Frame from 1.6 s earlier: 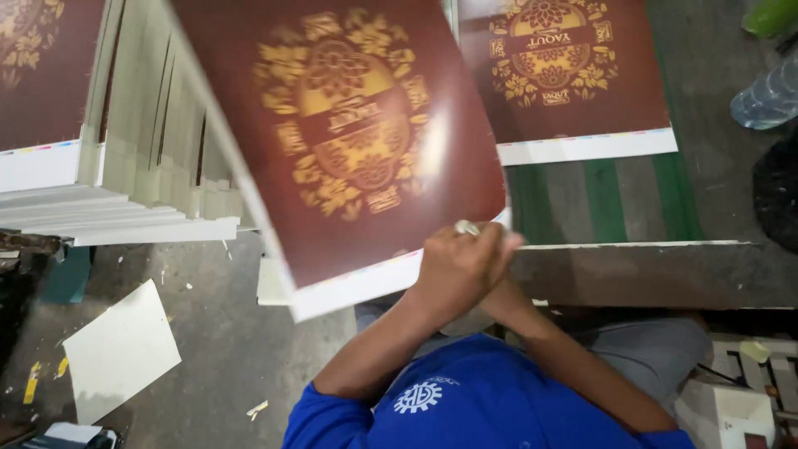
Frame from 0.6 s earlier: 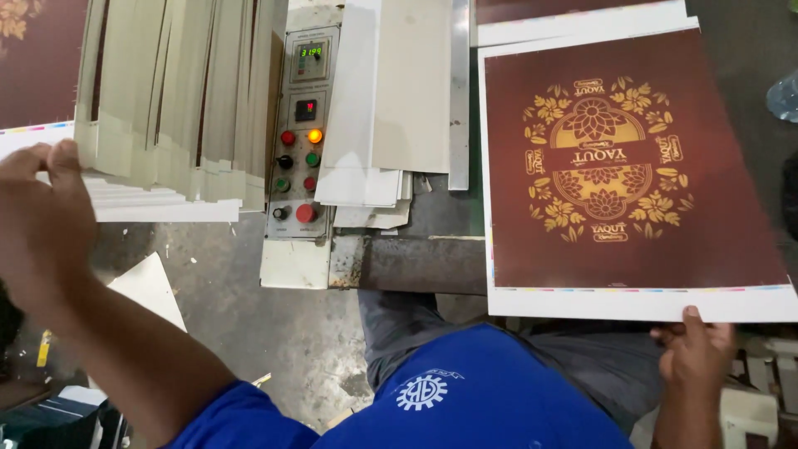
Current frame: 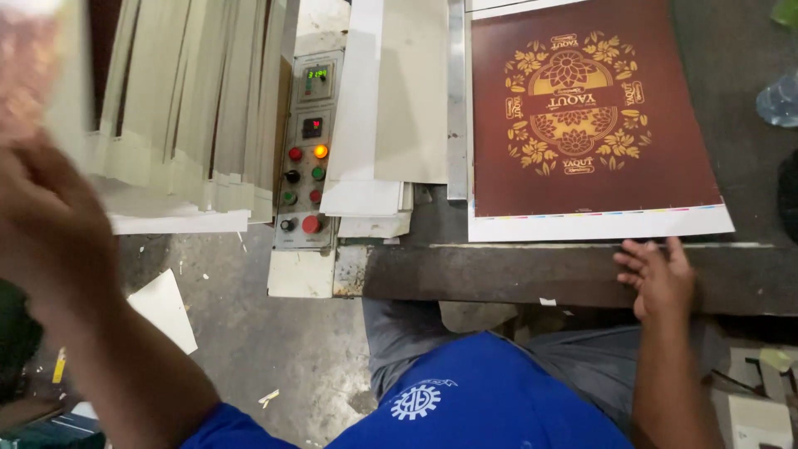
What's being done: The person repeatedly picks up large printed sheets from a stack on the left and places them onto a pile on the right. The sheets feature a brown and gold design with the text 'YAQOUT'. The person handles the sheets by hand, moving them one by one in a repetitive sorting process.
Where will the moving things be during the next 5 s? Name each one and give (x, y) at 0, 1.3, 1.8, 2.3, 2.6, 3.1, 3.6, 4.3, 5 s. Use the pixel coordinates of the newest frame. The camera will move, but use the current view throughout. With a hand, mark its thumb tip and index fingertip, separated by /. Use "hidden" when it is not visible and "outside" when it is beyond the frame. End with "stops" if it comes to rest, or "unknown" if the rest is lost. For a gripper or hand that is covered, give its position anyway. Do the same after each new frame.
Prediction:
brown and gold printed sheet: (31, 62) (569, 170) (600, 181) (601, 102) (601, 102) (601, 102) (601, 102) hidden hidden
brown and gold printed sheet: hidden outside (75, 65) (41, 49) (181, 123) (419, 124) (581, 167) (589, 148) (551, 60)
brown and gold printed sheet: hidden hidden hidden hidden hidden (23, 63) (23, 63) (76, 46) (312, 120)
left hand: (86, 169)/(98, 183) (135, 148)/(57, 136) (67, 155)/(76, 177) (43, 172)/(57, 178) (339, 185)/(335, 192) (396, 196)/(380, 172) (135, 143)/(69, 133) (63, 151)/(68, 165) (496, 228)/(479, 233)
right hand: (646, 245)/(658, 234) (659, 300)/(668, 288) (672, 317)/(681, 308) (648, 252)/(658, 240) (531, 248)/(527, 227) (513, 245)/(511, 235) (669, 299)/(673, 290) (654, 267)/(659, 255) (465, 277)/(466, 242)

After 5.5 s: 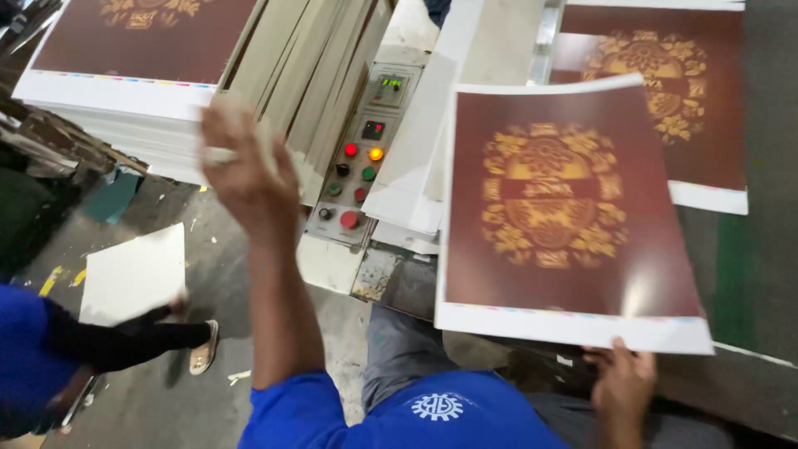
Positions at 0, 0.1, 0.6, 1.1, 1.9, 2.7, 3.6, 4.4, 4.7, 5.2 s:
brown and gold printed sheet: (559, 206) (584, 222) (648, 253) (637, 201) (639, 144) (639, 144) hidden hidden hidden hidden
brown and gold printed sheet: (137, 35) (137, 35) (137, 35) (172, 14) (398, 181) (630, 289) (609, 105) stops
brown and gold printed sheet: hidden hidden hidden hidden (144, 83) (144, 83) (139, 62) (528, 207) (608, 244) (638, 256)
brown and gold printed sheet: hidden hidden hidden hidden hidden hidden hidden (99, 83) (99, 83) (170, 68)
left hand: (277, 138)/(242, 112) (240, 118)/(166, 89) (210, 113)/(186, 120) (152, 72)/(151, 87) (518, 351)/(509, 333) (224, 142)/(163, 115) (149, 94)/(155, 96) (370, 219)/(367, 202) (226, 110)/(167, 79) (177, 83)/(176, 87)
right hand: (618, 340)/(620, 331) (650, 363)/(654, 352) (711, 420)/(714, 411) (674, 324)/(676, 315) (495, 328)/(506, 310) (696, 429)/(707, 419) (639, 350)/(651, 332) (591, 348)/(592, 340) (671, 403)/(676, 387) (694, 422)/(699, 411)

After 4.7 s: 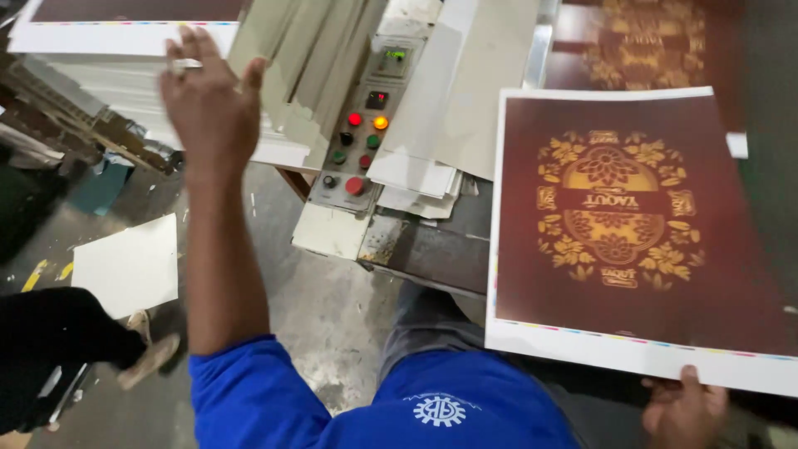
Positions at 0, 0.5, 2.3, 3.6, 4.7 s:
brown and gold printed sheet: (621, 218) (650, 230) (607, 30) hidden hidden
brown and gold printed sheet: (131, 17) (200, 13) (612, 198) (709, 113) (709, 113)
brown and gold printed sheet: hidden hidden hidden outside (499, 103)
left hand: (250, 68)/(189, 31) (199, 36)/(197, 42) unknown
right hand: (687, 367)/(691, 353) (710, 385)/(715, 375) (724, 326)/(732, 310) (692, 265)/(701, 255) (543, 294)/(565, 265)

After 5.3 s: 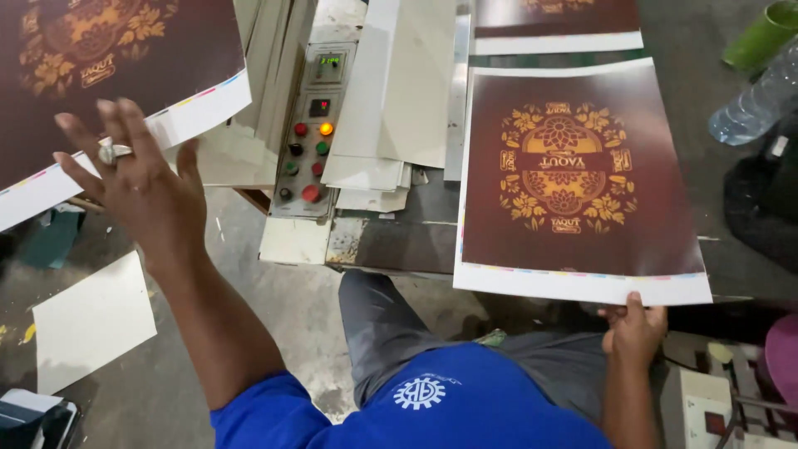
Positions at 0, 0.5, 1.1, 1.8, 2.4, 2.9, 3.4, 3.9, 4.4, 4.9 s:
brown and gold printed sheet: (567, 175) (575, 121) (567, 14) (567, 14) (567, 14) hidden hidden hidden hidden hidden
brown and gold printed sheet: (100, 62) (127, 65) (351, 55) (524, 146) (602, 122) (637, 39) (637, 39) (637, 39) (637, 39) hidden
brown and gold printed sheet: hidden hidden (40, 18) (40, 18) outside (184, 48) (376, 145) (555, 177) (572, 177) (566, 125)
left hand: (196, 154)/(115, 110) (192, 155)/(194, 154) (455, 237)/(464, 212) (158, 65)/(79, 55) (42, 32)/(53, 47) (340, 155)/(341, 154) (517, 232)/(497, 225) (163, 34)/(96, 16) (132, 52)/(108, 66) (60, 38)/(59, 47)
right hand: (634, 290)/(639, 280) (634, 209)/(638, 202) (486, 255)/(482, 216) (618, 265)/(620, 255) (638, 260)/(645, 251) (603, 220)/(609, 212) (498, 254)/(496, 246) (628, 290)/(640, 274) (635, 290)/(646, 279) (618, 240)/(620, 232)

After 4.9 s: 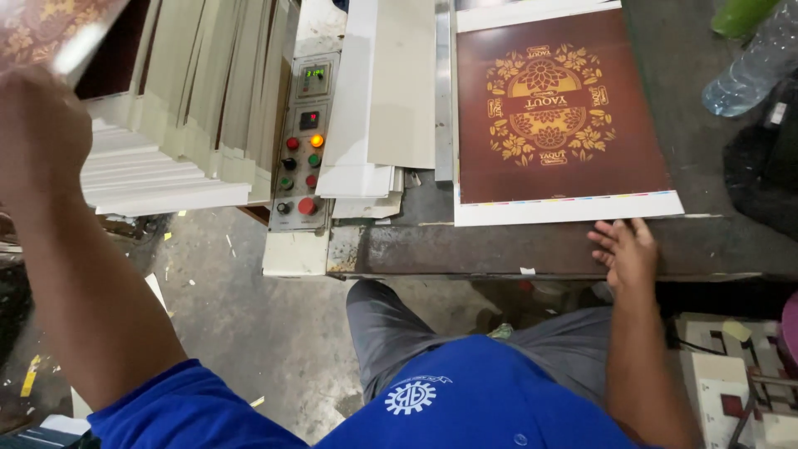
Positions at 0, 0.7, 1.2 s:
brown and gold printed sheet: (56, 31) (342, 131) (513, 173)
left hand: (61, 97)/(61, 106) (493, 233)/(478, 231) (155, 123)/(74, 114)
right hand: (618, 223)/(620, 215) (466, 247)/(474, 236) (606, 275)/(609, 265)

